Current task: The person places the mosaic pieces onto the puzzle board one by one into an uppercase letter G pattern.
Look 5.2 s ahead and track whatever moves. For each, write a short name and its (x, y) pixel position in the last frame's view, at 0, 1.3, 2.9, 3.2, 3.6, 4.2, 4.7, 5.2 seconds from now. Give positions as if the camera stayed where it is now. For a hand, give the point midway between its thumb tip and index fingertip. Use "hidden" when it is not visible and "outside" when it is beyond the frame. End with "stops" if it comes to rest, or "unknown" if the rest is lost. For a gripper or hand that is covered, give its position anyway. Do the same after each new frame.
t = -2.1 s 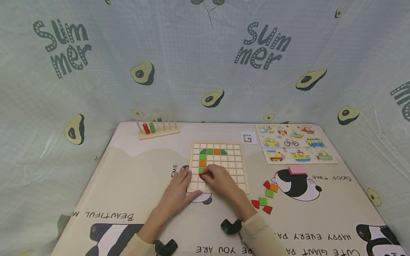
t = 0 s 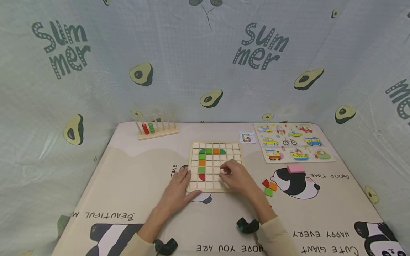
green square mosaic piece: (262, 201) (262, 201) (261, 196) (259, 191) (249, 183) (230, 175) (217, 173) (210, 175)
right hand: (217, 173) (246, 185) (256, 196) (254, 192) (246, 182) (227, 175) (215, 172) (208, 174)

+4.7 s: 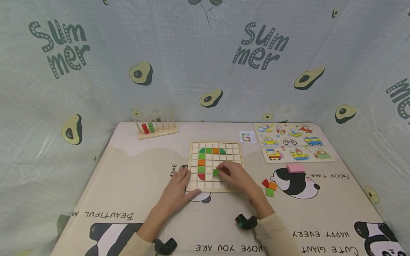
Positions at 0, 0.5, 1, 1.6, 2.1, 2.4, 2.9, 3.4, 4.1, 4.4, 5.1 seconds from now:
green square mosaic piece: (217, 173) (210, 175) stops
right hand: (214, 172) (208, 174) (207, 176) (208, 175) (218, 173) (225, 172) (237, 171) (249, 173) (263, 177) (267, 181) (268, 186)

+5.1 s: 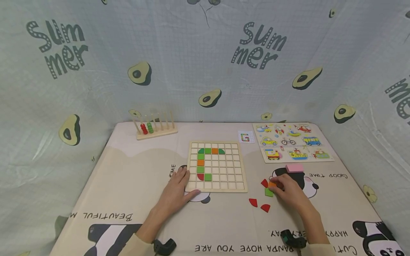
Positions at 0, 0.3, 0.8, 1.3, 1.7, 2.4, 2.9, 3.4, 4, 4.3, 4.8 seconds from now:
orange square mosaic piece: (272, 185) (275, 184) (273, 179) (262, 175) (253, 172) (236, 169) (223, 171) (217, 175) stops
right hand: (267, 186) (268, 186) (266, 180) (259, 176) (251, 174) (234, 170) (221, 172) (215, 176) (213, 177) (213, 177) (217, 175)

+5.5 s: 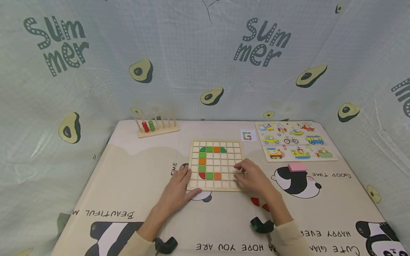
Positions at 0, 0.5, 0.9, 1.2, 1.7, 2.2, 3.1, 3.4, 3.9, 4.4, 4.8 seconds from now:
red quarter-circle mosaic piece: (255, 201) (255, 201) (255, 201) (255, 201) (255, 200) (255, 198) (250, 188) (245, 184) (234, 177) (225, 176) (224, 176)
right hand: (231, 172) (238, 178) (243, 187) (246, 193) (249, 199) (249, 200) (245, 190) (241, 186) (229, 179) (222, 176) (221, 176)

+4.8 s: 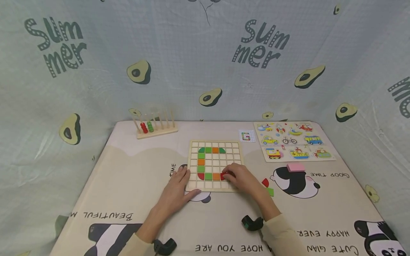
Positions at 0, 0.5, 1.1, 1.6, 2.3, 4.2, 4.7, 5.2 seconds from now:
green square mosaic piece: (270, 192) (270, 192) (270, 192) hidden hidden (269, 191) (268, 189) (257, 183)
right hand: (220, 177) (220, 177) (223, 175) (232, 176) (248, 179) (267, 192) (267, 190) (256, 183)

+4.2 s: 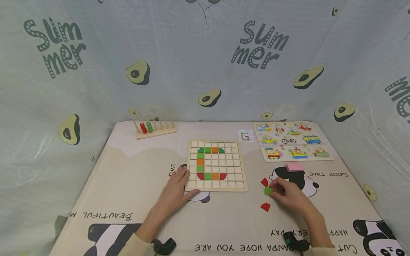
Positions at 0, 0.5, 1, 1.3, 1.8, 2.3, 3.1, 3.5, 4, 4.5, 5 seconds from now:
green square mosaic piece: (268, 191) (267, 189) (256, 183) (249, 178) (237, 173) (227, 170) (222, 170) stops
right hand: (267, 192) (266, 190) (256, 183) (248, 179) (235, 173) (225, 169) (221, 169) (220, 169) (229, 169) (246, 174) (256, 179)

